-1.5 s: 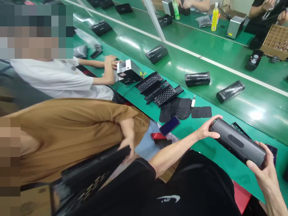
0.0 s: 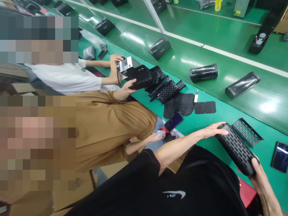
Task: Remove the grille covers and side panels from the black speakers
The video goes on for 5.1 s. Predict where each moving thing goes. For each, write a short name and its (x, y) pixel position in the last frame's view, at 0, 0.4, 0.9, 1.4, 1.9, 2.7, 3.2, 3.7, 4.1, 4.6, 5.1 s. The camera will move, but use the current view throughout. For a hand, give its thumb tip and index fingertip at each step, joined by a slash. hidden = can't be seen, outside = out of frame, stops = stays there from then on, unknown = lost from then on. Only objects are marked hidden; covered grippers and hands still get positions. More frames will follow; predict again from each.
black speaker with grille: (237, 150) (242, 148) hidden hidden hidden hidden outside stops
black perforated grille cover: (248, 133) (248, 133) (248, 133) (248, 133) (248, 133) (248, 133) (248, 133) (250, 135) (245, 133) (248, 142) (243, 144)
black mesh cloth: hidden hidden hidden hidden (200, 109) (251, 129) (246, 148) (242, 137) (238, 136) (241, 143) (239, 144)

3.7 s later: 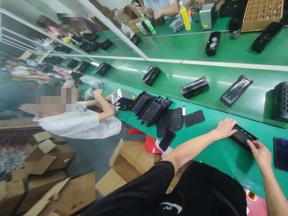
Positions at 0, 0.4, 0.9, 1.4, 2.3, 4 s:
black perforated grille cover: (243, 137) (237, 137) (235, 149) (231, 151) (231, 149) (227, 145)
black mesh cloth: (242, 139) (236, 139) (235, 149) (232, 151) (233, 149) (228, 145)
left hand: (236, 130)/(237, 123) (231, 126)/(230, 125) (224, 133)/(221, 131) (218, 137)/(217, 132) (218, 136)/(218, 129) (213, 119)/(220, 131)
right hand: (248, 140)/(252, 144) (251, 139)/(254, 141) (252, 150)/(258, 150) (250, 151)/(257, 152) (250, 154)/(257, 152) (246, 140)/(249, 139)

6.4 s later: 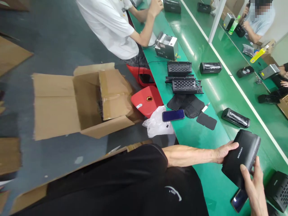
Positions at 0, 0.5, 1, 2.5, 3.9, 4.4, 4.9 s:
black speaker: (242, 159) (245, 168) (243, 165) (231, 173) (215, 174) hidden hidden
right hand: (239, 167)/(255, 159) (237, 192)/(257, 180) unknown

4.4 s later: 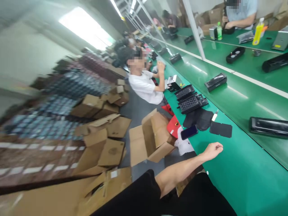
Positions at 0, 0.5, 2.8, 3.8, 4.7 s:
black perforated grille cover: hidden hidden (218, 160) (222, 164) (225, 165)
left hand: (222, 149)/(224, 148) (210, 134)/(213, 131) (219, 124)/(218, 120) (218, 154)/(219, 149) (220, 146)/(220, 144)

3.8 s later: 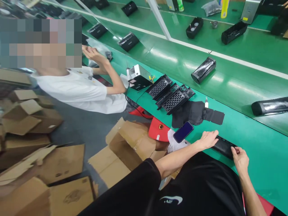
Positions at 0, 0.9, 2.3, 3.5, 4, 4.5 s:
black perforated grille cover: (224, 147) (234, 149) (233, 146) (233, 145) (233, 144) (228, 125)
black mesh cloth: (224, 148) (233, 149) (232, 147) (232, 145) (233, 145) (227, 126)
left hand: (217, 140)/(217, 135) (226, 134)/(223, 131) (219, 133)/(223, 129) (220, 133)/(224, 127) (221, 130)/(224, 126) (211, 115)/(231, 119)
right hand: (232, 147)/(235, 150) (249, 153)/(254, 151) (248, 153)/(252, 150) (249, 150)/(253, 150) (251, 149)/(253, 149) (244, 138)/(243, 136)

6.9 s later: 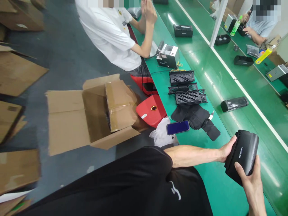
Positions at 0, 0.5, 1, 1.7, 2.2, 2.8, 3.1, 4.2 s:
black speaker: (243, 157) (244, 160) (245, 164) (245, 173) (223, 167) (216, 173) (207, 176) hidden

